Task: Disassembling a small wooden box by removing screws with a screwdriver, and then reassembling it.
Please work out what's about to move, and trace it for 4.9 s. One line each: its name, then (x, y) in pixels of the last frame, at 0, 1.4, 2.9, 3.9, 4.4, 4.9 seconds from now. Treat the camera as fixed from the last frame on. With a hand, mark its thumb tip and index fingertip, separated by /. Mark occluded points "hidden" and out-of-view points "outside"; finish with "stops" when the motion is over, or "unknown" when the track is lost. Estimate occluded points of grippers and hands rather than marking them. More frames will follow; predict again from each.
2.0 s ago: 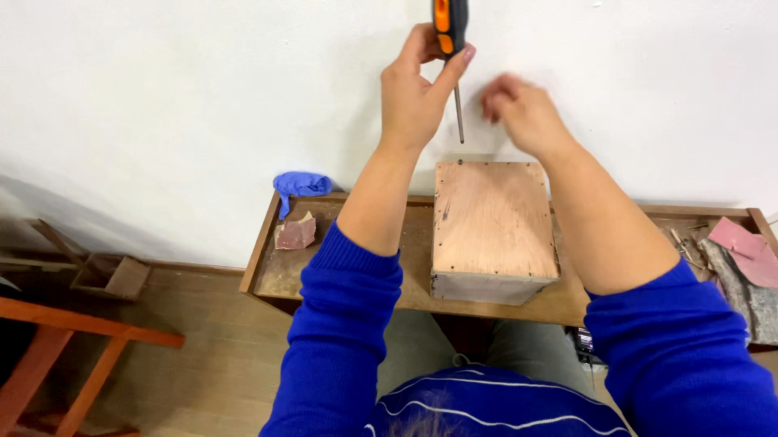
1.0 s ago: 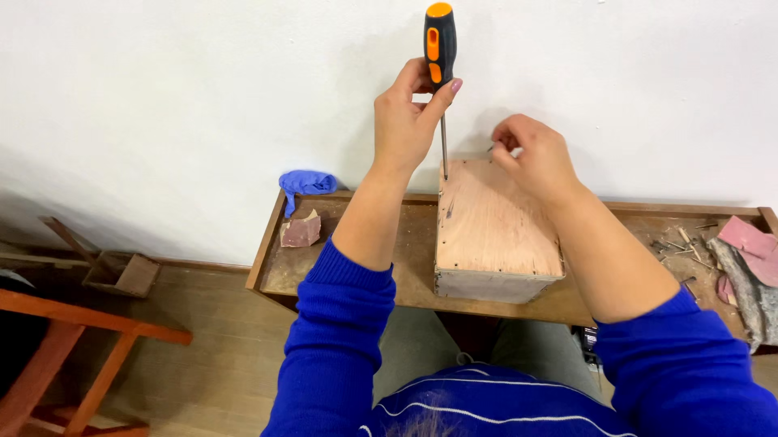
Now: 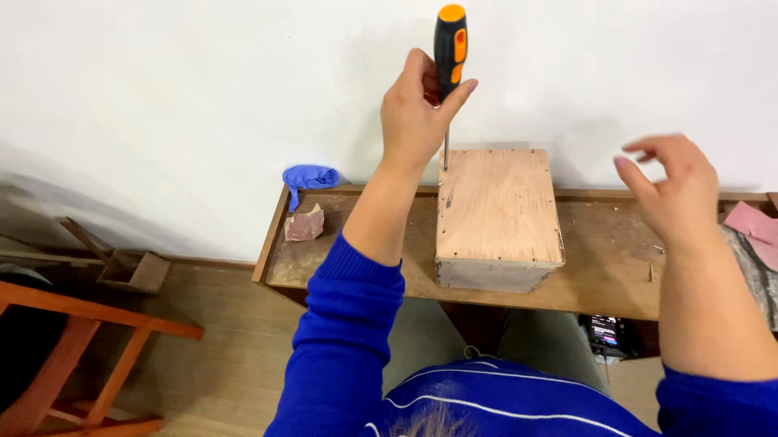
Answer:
black and orange screwdriver: (449, 85) (442, 77) (450, 90) (573, 108) outside outside
left hand: (474, 85)/(436, 84) (456, 80)/(452, 66) (471, 96)/(450, 75) (449, 160)/(452, 154) (452, 175)/(445, 176) (645, 257)/(657, 241)
right hand: (624, 162)/(627, 151) (457, 24)/(448, 16) (441, 55)/(481, 25) (596, 110)/(642, 64) outside outside

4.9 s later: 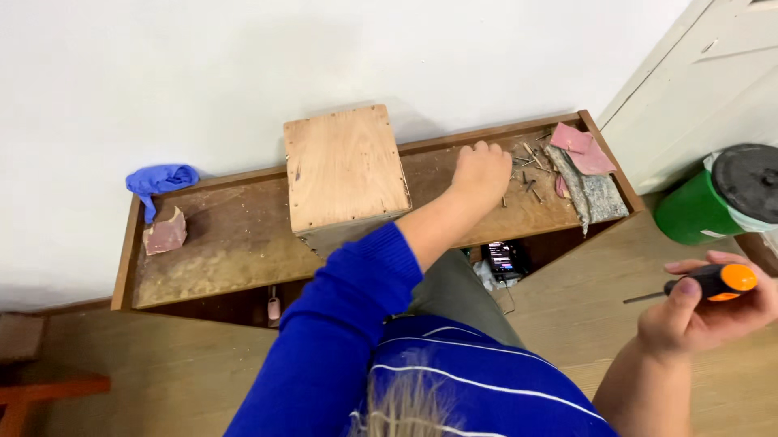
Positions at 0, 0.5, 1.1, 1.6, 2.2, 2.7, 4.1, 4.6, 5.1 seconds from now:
black and orange screwdriver: (693, 285) (564, 252) (548, 265) (585, 240) (534, 268) (505, 259) (497, 273) (496, 270) (503, 266)
small wooden box: (349, 228) (349, 228) (349, 228) (349, 228) (360, 174) (353, 181) (354, 175) stops
plywood lid panel: (345, 168) (454, 174) (434, 176) (224, 233) (211, 225) stops
left hand: (489, 179)/(497, 163) (415, 176)/(398, 154) (346, 196)/(352, 174) (179, 257)/(167, 248) (373, 218)/(341, 218) (389, 223)/(360, 232) stops
right hand: (699, 281)/(738, 272) (540, 260)/(546, 228) (511, 266)/(517, 224) (606, 202)/(608, 200) (549, 311)/(554, 296) (528, 282)/(517, 267) (526, 292)/(506, 284) (523, 296)/(511, 282) (526, 300)/(536, 274)

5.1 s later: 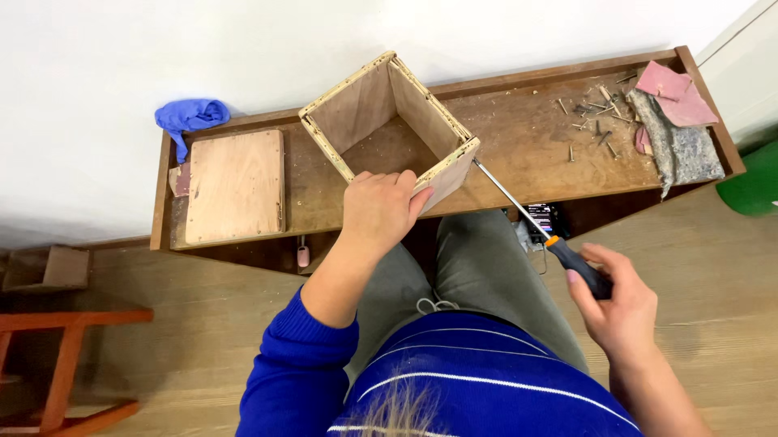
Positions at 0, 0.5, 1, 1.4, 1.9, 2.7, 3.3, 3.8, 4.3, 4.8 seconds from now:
left hand: (428, 188)/(401, 200) (428, 189)/(402, 200) (427, 188)/(401, 200) (427, 188)/(401, 199) (427, 188)/(399, 200) (465, 162)/(462, 112) (463, 161)/(461, 129) stops
right hand: (573, 276)/(587, 249) (578, 269)/(580, 256) (582, 274)/(593, 256) (585, 266)/(574, 283) (569, 277)/(585, 256) (590, 264)/(583, 256) (593, 263)/(582, 256) (587, 261)/(570, 276) (586, 261)/(562, 269) (579, 264)/(565, 264)

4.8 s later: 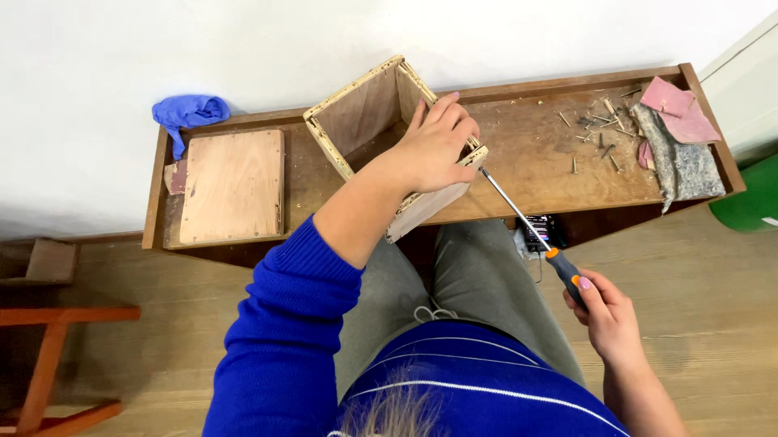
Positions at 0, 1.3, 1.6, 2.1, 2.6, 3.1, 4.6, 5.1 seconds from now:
black and orange screwdriver: (551, 251) (569, 246) (563, 246) (560, 249) (542, 261) (570, 248) (562, 251) (536, 260)
right hand: (582, 279)/(568, 278) (597, 288)/(611, 274) (601, 281)/(602, 269) (602, 278)/(587, 279) (577, 288)/(595, 273) (609, 281)/(609, 273) (593, 290)/(599, 271) (573, 289)/(587, 270)

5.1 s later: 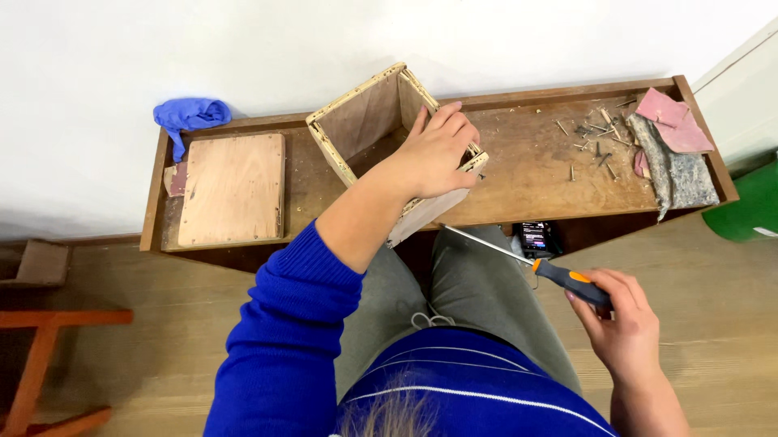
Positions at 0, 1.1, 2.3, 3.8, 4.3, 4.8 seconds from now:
black and orange screwdriver: (535, 265) (572, 256) (566, 257) (573, 248) (572, 201) (552, 203)
small wooden box: (390, 146) (391, 146) (389, 143) (388, 147) (364, 156) (364, 154)
small metal screw: (481, 176) (486, 178) (483, 176) (481, 177) (472, 161) (464, 146)
left hand: (472, 178)/(474, 149) (471, 178)/(474, 149) (471, 175)/(474, 147) (476, 175)/(470, 141) (455, 140)/(438, 120) (456, 139)/(439, 120)
right hand: (571, 293)/(585, 275) (606, 291)/(613, 283) (589, 293)/(609, 281) (596, 283)/(615, 266) (610, 222)/(605, 219) (589, 218)/(585, 215)

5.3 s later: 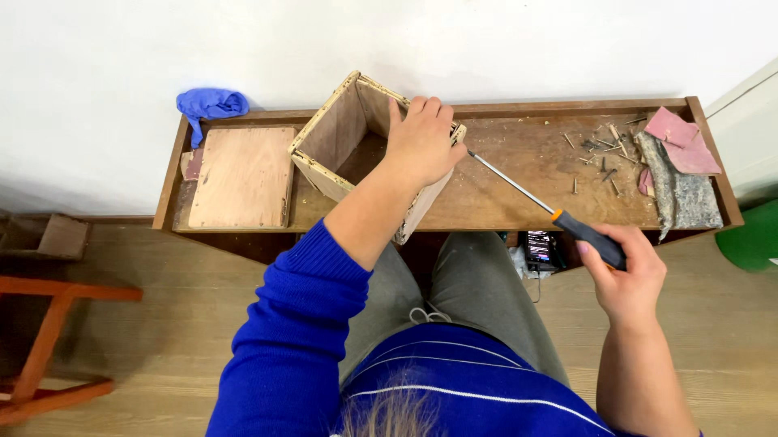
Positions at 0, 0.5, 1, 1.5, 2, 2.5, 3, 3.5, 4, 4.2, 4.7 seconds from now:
black and orange screwdriver: (556, 215) (561, 205) (565, 203) (566, 202) (588, 215) (607, 225) (616, 226) (611, 236) (534, 218) stops
small metal screw: (469, 152) (470, 152) (471, 153) (472, 156) (502, 157) hidden hidden hidden hidden hidden hidden
left hand: (461, 143)/(446, 121) (462, 144)/(447, 122) (461, 145)/(447, 121) (460, 146)/(448, 123) (471, 141)/(467, 159) (475, 155)/(471, 164) (501, 162)/(508, 172) (537, 123)/(528, 101) (473, 136)/(463, 135) stops
right hand: (584, 241)/(593, 231) (598, 231)/(605, 219) (594, 231)/(608, 214) (590, 225)/(606, 208) (608, 243)/(628, 227) (619, 254)/(641, 242) (626, 254)/(649, 246) (627, 267)/(640, 256) (557, 234)/(559, 226) (563, 236)/(563, 230) (560, 238)/(565, 229)

